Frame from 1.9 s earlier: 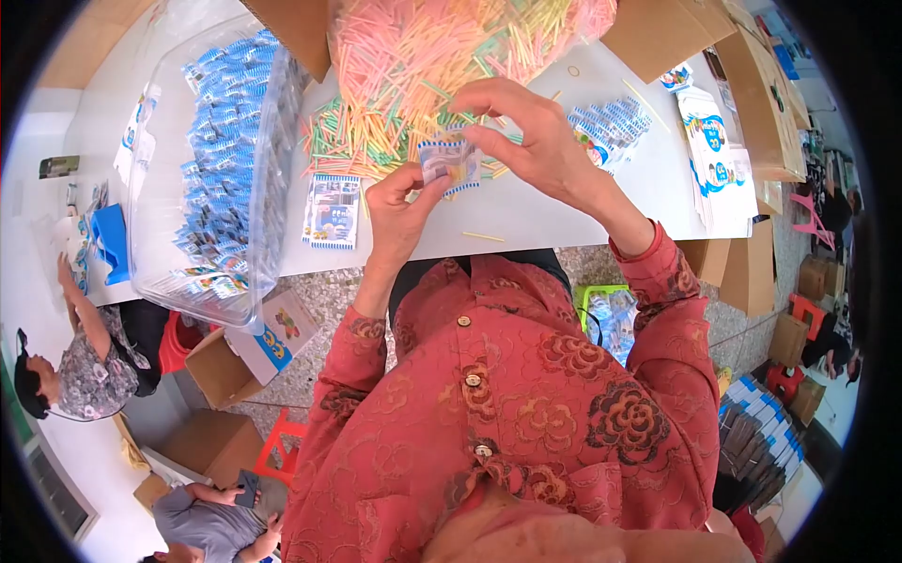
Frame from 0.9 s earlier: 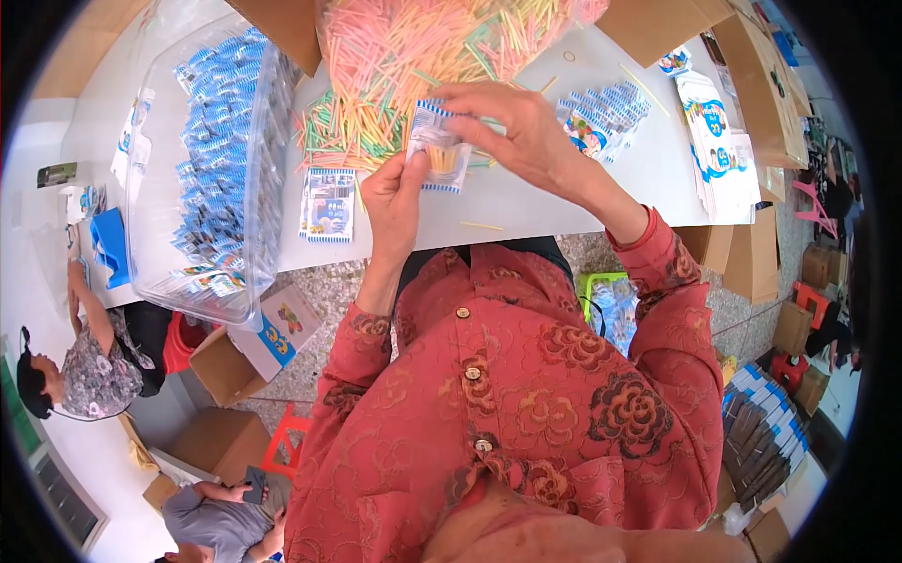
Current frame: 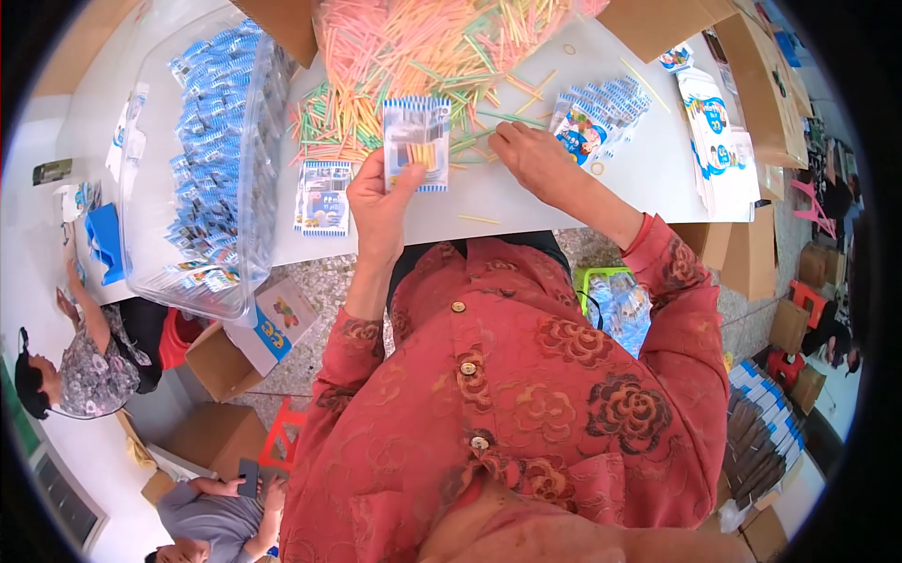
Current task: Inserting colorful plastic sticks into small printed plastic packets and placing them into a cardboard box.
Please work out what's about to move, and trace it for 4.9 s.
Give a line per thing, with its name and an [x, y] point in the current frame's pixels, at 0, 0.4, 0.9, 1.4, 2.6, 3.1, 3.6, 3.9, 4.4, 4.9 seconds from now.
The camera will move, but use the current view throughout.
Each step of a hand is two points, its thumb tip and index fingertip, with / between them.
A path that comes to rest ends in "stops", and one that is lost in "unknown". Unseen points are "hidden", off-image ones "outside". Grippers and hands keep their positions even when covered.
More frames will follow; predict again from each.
blue-striped plastic packet: [416, 144] [418, 148] [448, 163] [443, 167] [454, 158] [471, 167] [460, 159] [475, 174] [529, 167] [560, 154]
few green plastic sticks: [505, 120] [500, 119] [489, 121] [456, 141] [469, 138] hidden hidden hidden hidden hidden
left hand: [414, 165]/[408, 145] [424, 171]/[413, 149] [442, 183]/[431, 159] [448, 183]/[440, 160] [436, 166]/[451, 162] [449, 172]/[458, 175] [439, 166]/[452, 162] [477, 187]/[471, 169] [482, 188]/[473, 163] [340, 199]/[318, 183]
right hand: [514, 160]/[497, 144] [514, 152]/[498, 139] [498, 130]/[486, 115] [463, 152]/[450, 135] [488, 137]/[484, 123] [496, 136]/[496, 128] [487, 164]/[482, 147] [488, 181]/[488, 168] [530, 176]/[530, 157] [580, 152]/[602, 120]

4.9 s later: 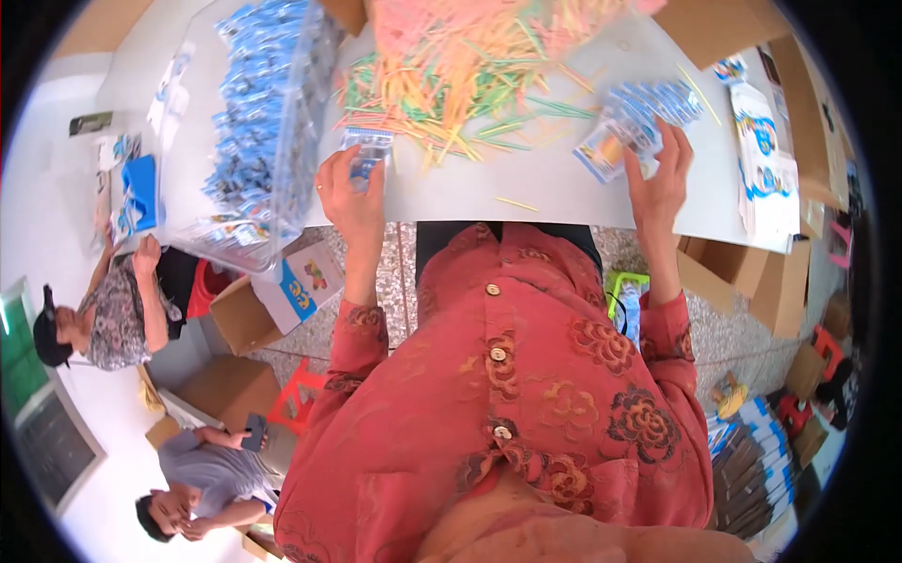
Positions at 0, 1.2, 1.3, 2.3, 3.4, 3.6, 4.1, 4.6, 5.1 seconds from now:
blue-striped plastic packet: [366, 155] [356, 154] [353, 155] [425, 177] [443, 185] [400, 176] [398, 179] [411, 182] [417, 179]
left hand: [380, 168]/[359, 151] [355, 164]/[344, 162] [351, 163]/[341, 162] [424, 192]/[418, 192] [442, 208]/[432, 208] [410, 192]/[399, 197] [408, 196]/[395, 200] [419, 199]/[407, 199] [423, 197]/[413, 199]
right hand: [626, 151]/[651, 121] [390, 146]/[372, 121] [382, 145]/[362, 120] [431, 169]/[433, 152] [514, 196]/[509, 172] [528, 209]/[521, 188] [527, 154]/[522, 147] [519, 143]/[502, 132] [497, 146]/[493, 137]

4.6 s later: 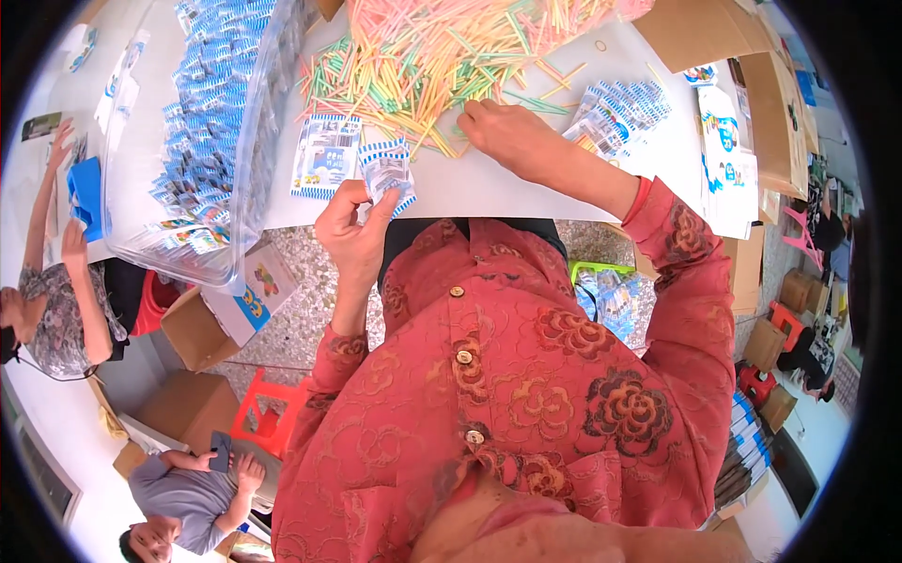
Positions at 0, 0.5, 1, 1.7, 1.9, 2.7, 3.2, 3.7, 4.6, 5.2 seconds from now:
blue-striped plastic packet: [388, 176] [393, 174] [411, 174] [474, 159] [479, 162] [494, 157] [490, 145] [483, 125] [445, 118] [429, 134]
bunch of yellow and green sticks: hidden hidden hidden [561, 94] [558, 107] [545, 115] [532, 111] [503, 89] hidden hidden
left hand: [391, 195]/[379, 195] [395, 193]/[385, 195] [409, 192]/[397, 191] [458, 178]/[450, 171] [465, 179]/[457, 170] [470, 179]/[463, 167] [475, 159]/[471, 148] [470, 143]/[465, 133] [445, 141]/[440, 132] [429, 155]/[423, 136]
right hand: [492, 138]/[475, 125] [469, 140]/[465, 131] [479, 142]/[475, 134] [545, 105]/[545, 89] [542, 116]/[543, 101] [529, 125]/[530, 115] [520, 123]/[513, 105] [503, 91]/[485, 84] [534, 156]/[521, 133] [465, 208]/[466, 189]

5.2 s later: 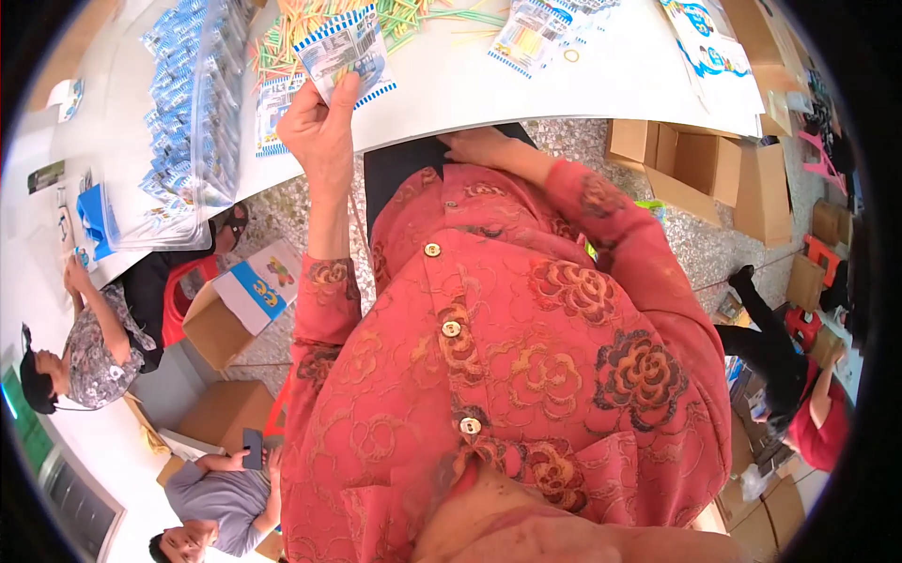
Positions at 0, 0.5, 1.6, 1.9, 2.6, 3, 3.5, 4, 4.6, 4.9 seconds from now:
blue-striped plastic packet: [345, 59] [342, 69] [378, 91] [387, 84] [408, 65] [418, 61] [408, 66] [408, 67] [401, 48] [389, 49]
bunch of yellow and green sticks: hidden hidden hidden [445, 15] outside outside [411, 7] [417, 12] hidden hidden
left hand: [349, 76]/[342, 64] [348, 93]/[342, 82] [374, 112]/[369, 89] [381, 104]/[379, 91] [400, 84]/[399, 74] [401, 82]/[401, 70] [403, 78]/[402, 64] [404, 75]/[404, 63] [404, 72]/[405, 60] [394, 68]/[397, 60]
right hand: [448, 153]/[445, 134] [450, 156]/[448, 147] [475, 16]/[465, 16] [468, 20]/[453, 12] outside [427, 7]/[418, 0] [413, 17]/[399, 8] [416, 22]/[405, 13] [373, 26]/[345, 13] [382, 32]/[356, 11]

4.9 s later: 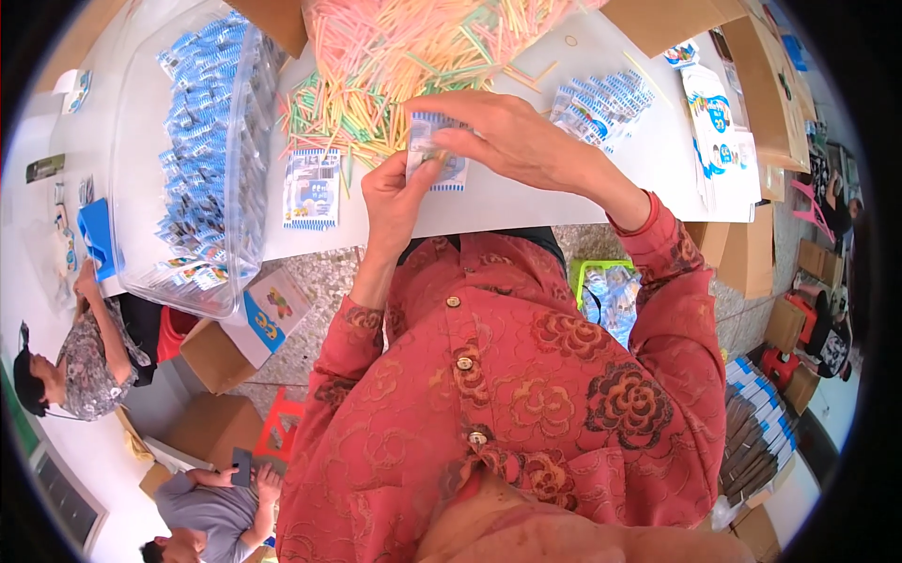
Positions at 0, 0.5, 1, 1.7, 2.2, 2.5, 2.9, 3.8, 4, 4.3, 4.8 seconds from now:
blue-striped plastic packet: [437, 151] [444, 154] [422, 175] [390, 175] [398, 172] [416, 171] [422, 173] stops
few yellow and orange sticks: hidden hidden hidden hidden hidden [437, 93] [427, 140] [442, 160] [437, 162] [441, 160] [423, 165]
left hand: [435, 165]/[438, 154] [423, 166]/[434, 159] [418, 200]/[415, 191] [393, 196]/[388, 177] [397, 193]/[394, 178] [405, 193]/[403, 186] [413, 194]/[411, 185] [414, 191]/[412, 180] [410, 189]/[411, 178] unknown
right hand: [438, 143]/[411, 106] [458, 148]/[453, 129] [454, 151]/[443, 140] [428, 147]/[412, 136] [422, 130]/[406, 123] [438, 97]/[432, 91] [434, 147]/[427, 139] [450, 163]/[439, 158] [448, 166]/[434, 160] [450, 165]/[437, 159] [445, 153]/[421, 136]

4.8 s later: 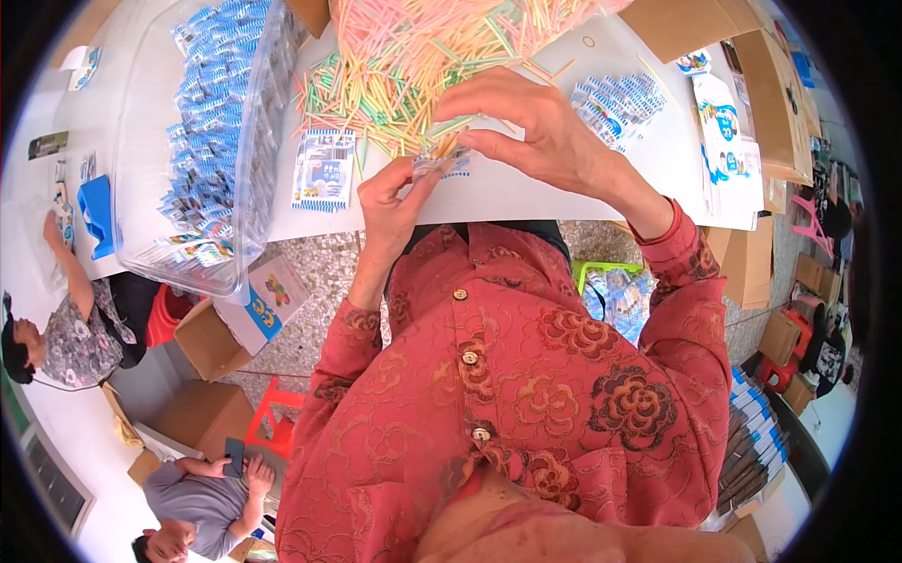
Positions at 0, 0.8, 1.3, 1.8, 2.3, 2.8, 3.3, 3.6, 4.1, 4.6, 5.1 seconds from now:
blue-striped plastic packet: [441, 165] [474, 152] [502, 168] [568, 152] [568, 148] [570, 149] [575, 151] hidden hidden hidden hidden
bunch of filled blue-striped packets: [617, 108] [617, 108] [617, 108] [617, 108] [617, 108] [610, 110] [604, 126] [594, 141] [573, 169] [545, 178] [535, 159]
left hand: [431, 176]/[430, 169] [453, 166]/[458, 157] [484, 182]/[481, 174] [550, 168]/[540, 154] [557, 158]/[551, 105] [559, 161]/[554, 99] [558, 163]/[551, 96] [572, 173]/[567, 103] [548, 197]/[546, 117] [532, 200]/[527, 122] [527, 183]/[519, 122]
right hand: [467, 138]/[445, 120] [499, 149]/[493, 133] [505, 176]/[504, 153] [565, 159]/[579, 137] [653, 102]/[662, 99] [643, 88]/[624, 85] [612, 150]/[608, 99] [575, 171]/[592, 111] [548, 201]/[560, 132] [523, 204]/[530, 143] [514, 185]/[522, 134]

